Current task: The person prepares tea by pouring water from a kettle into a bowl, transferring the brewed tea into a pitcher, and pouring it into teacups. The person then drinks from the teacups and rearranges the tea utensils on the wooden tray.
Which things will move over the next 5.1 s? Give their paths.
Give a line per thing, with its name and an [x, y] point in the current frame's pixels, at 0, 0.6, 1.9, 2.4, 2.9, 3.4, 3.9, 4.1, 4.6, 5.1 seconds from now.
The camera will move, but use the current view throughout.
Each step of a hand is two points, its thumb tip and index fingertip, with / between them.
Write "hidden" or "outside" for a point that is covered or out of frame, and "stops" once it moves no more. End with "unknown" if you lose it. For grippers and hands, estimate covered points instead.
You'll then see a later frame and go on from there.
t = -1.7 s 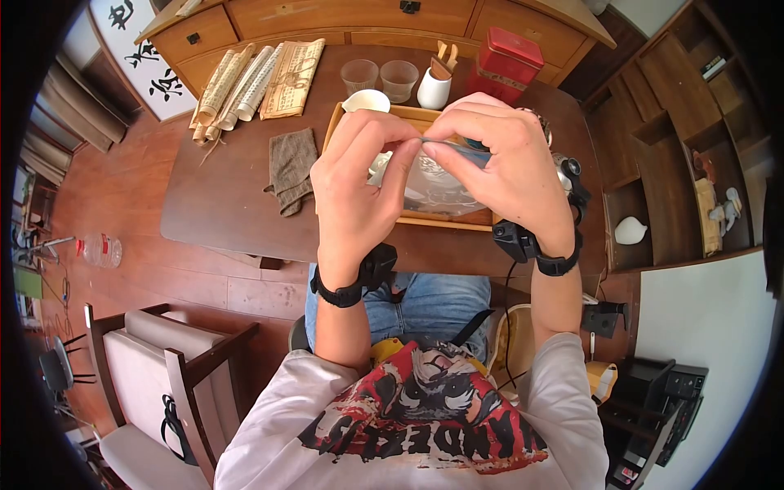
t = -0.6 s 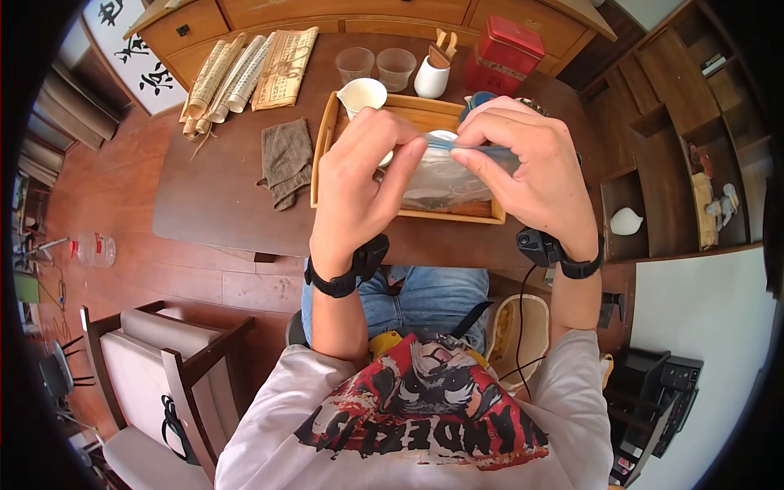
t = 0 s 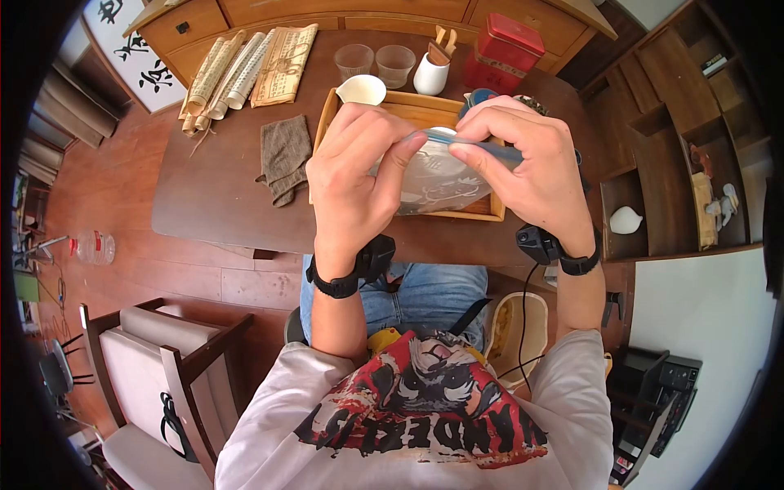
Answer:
clear zip bag with blue seal: [439, 174] [439, 174] [426, 171] [420, 169] [427, 169] [453, 164] [555, 72] [551, 53] [505, 58] [501, 68]
left hand: [416, 136]/[410, 138] [403, 133]/[399, 135] [371, 119]/[364, 124] [367, 119]/[360, 122] [368, 121]/[363, 123] [394, 112]/[389, 115] [525, 3]/outside outside [469, 18]/[469, 11] [463, 28]/[467, 28]
right hand: [457, 152]/[471, 142] [479, 161]/[489, 149] [506, 176]/[518, 171] [509, 177]/[521, 172] [515, 179]/[528, 174] [551, 164]/[563, 160] [640, 77]/[636, 75] [624, 56]/[620, 50] [562, 55]/[557, 50] [559, 64]/[552, 62]

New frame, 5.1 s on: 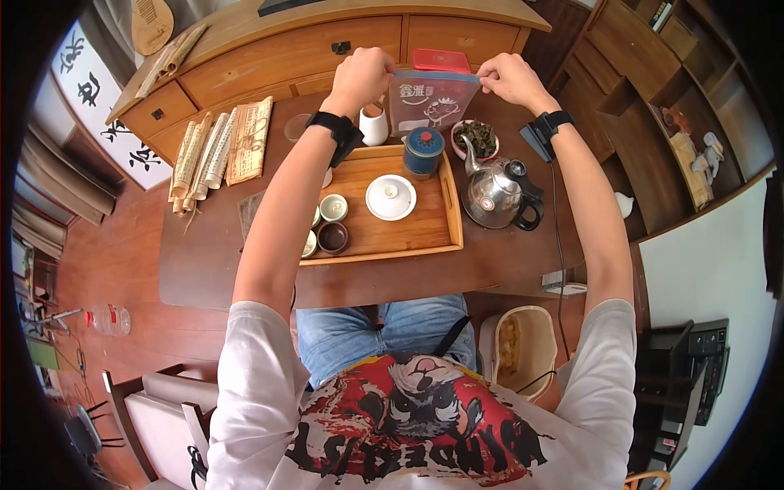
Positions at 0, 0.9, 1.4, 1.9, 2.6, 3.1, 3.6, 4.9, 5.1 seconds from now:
gray-brown cloth: [249, 213] [249, 213] [249, 213] [249, 213] [249, 213] [262, 213] [264, 253] [488, 236] [491, 238]
left hand: [384, 77]/[389, 74] [378, 67]/[378, 62] [386, 65]/[384, 61] [388, 74]/[380, 52] [263, 230]/[257, 210] [273, 229]/[270, 202] [280, 280]/[278, 254] [468, 283]/[487, 268] [464, 286]/[483, 271]
right hand: [485, 80]/[479, 80] [470, 81]/[469, 86] [472, 72]/[476, 73] [477, 78]/[478, 68] [445, 223]/[447, 224] [415, 263]/[418, 263] [432, 265]/[433, 266] [495, 264]/[494, 255] [489, 272]/[490, 262]

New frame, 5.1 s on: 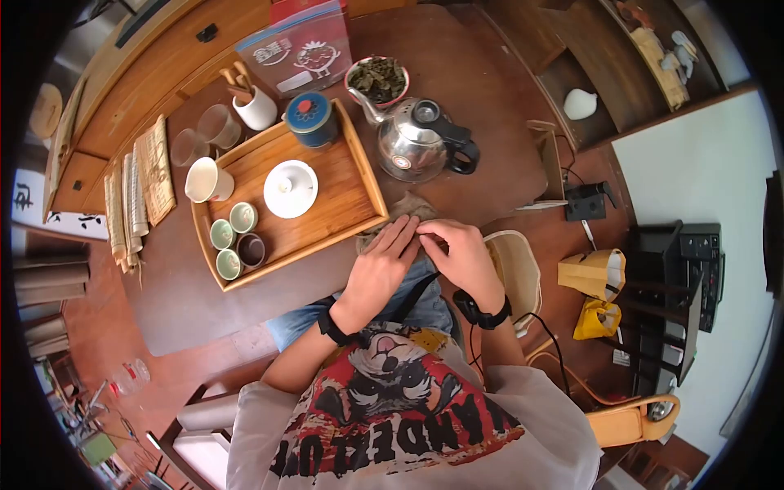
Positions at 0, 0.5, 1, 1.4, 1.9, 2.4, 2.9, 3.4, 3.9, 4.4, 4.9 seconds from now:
gray-brown cloth: [407, 213] [446, 194] [440, 218] stops
steel gooseneck kettle: [416, 138] [416, 138] [416, 138] [423, 137] [422, 135] [429, 139] [434, 136] [467, 125] [485, 132] [482, 135] [490, 136]
left hand: [402, 259]/[419, 236] [444, 230]/[462, 216] [424, 218]/[429, 164] [427, 184]/[396, 127] [428, 181]/[396, 119] [436, 163]/[431, 105] [441, 156]/[440, 107] [483, 155]/[491, 105] [509, 165]/[518, 113] [508, 167]/[517, 115] [488, 199]/[505, 150]
right hand: [424, 239]/[424, 226] [468, 204]/[471, 202] [486, 155]/[489, 155] [471, 130]/[452, 149] [472, 126]/[450, 156] [472, 125]/[452, 155] [482, 128]/[457, 150] [524, 136]/[497, 138] [545, 147]/[522, 148] [543, 148]/[520, 149] [547, 162]/[537, 161]

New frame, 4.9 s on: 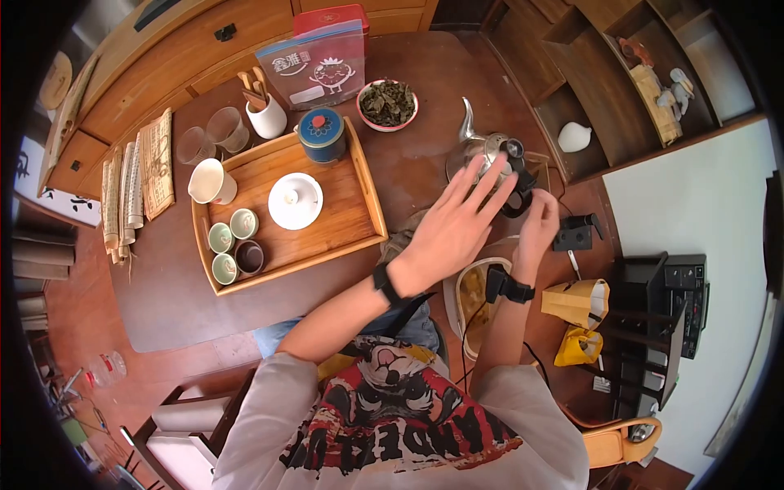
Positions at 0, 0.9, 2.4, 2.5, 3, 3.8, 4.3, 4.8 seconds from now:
gray-brown cloth: [399, 240] [415, 160] hidden hidden [426, 250] stops
steel gooseneck kettle: [485, 165] [485, 165] [485, 165] [485, 165] [483, 166] [427, 166] [423, 165] [419, 166]
left hand: [486, 226]/[506, 182] [398, 192]/[404, 174] [495, 193]/[513, 155] [502, 189]/[519, 151] [503, 191]/[518, 151] [452, 184]/[458, 136] [429, 189]/[441, 142] [412, 283]/[424, 250]
right hand: [542, 194]/[532, 192] [426, 191]/[419, 165] [536, 206]/[531, 203] [539, 200]/[527, 201] [537, 182]/[516, 180] [494, 163]/[472, 163] [477, 169]/[454, 180] [450, 241]/[452, 233]

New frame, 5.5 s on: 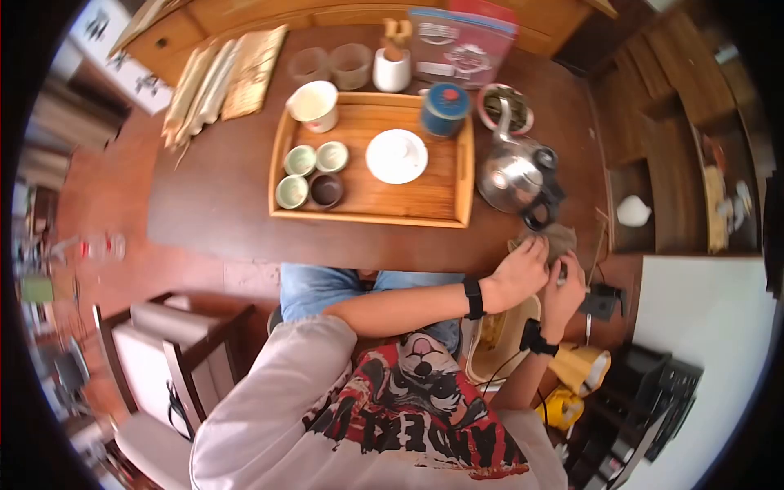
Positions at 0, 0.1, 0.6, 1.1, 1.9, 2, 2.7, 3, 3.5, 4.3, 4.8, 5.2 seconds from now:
gray-brown cloth: [548, 241] [536, 246] [366, 248] [233, 227] [247, 155] [242, 160] stops
left hand: [532, 274]/[536, 256] [519, 278]/[523, 262] [356, 281]/[364, 269] [235, 251]/[226, 243] [241, 174]/[237, 164] [240, 178]/[239, 162] [299, 207]/[276, 171] [301, 208]/[279, 173] [301, 207]/[281, 174] [293, 181]/[282, 152] [290, 177]/[285, 150] [291, 183]/[280, 154]
right hand: [557, 262]/[562, 257] [549, 263]/[553, 259] [398, 268]/[402, 255] [259, 269]/[255, 243] [249, 200]/[257, 189] [252, 202]/[257, 196] [321, 206]/[344, 183] [326, 209]/[347, 185] [325, 210]/[346, 189] [326, 190]/[330, 151] [339, 178]/[335, 137] [342, 186]/[338, 149]

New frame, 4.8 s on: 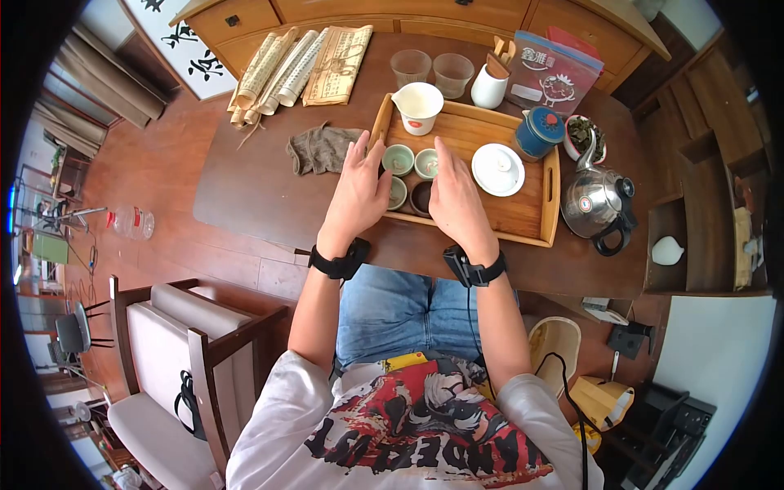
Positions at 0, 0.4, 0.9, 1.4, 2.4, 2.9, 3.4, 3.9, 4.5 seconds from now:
blue lid with red knob: [546, 124] [546, 124] [546, 124] [552, 123] [550, 128] [551, 125] [551, 122] [491, 120] [471, 138]
left hand: [385, 173]/[384, 145] [391, 179]/[384, 147] [547, 147]/[551, 119] [548, 127]/[556, 99] [546, 151]/[558, 99] [553, 144]/[557, 99] [547, 123]/[555, 101] [488, 117]/[499, 94] [465, 130]/[473, 121]
right hand: [438, 183]/[441, 141] [449, 190]/[453, 152] [551, 187]/[557, 173] [556, 154]/[577, 126] [552, 165]/[579, 135] [553, 164]/[583, 132] [542, 158]/[571, 123] [514, 150]/[531, 111] [500, 161]/[507, 128]

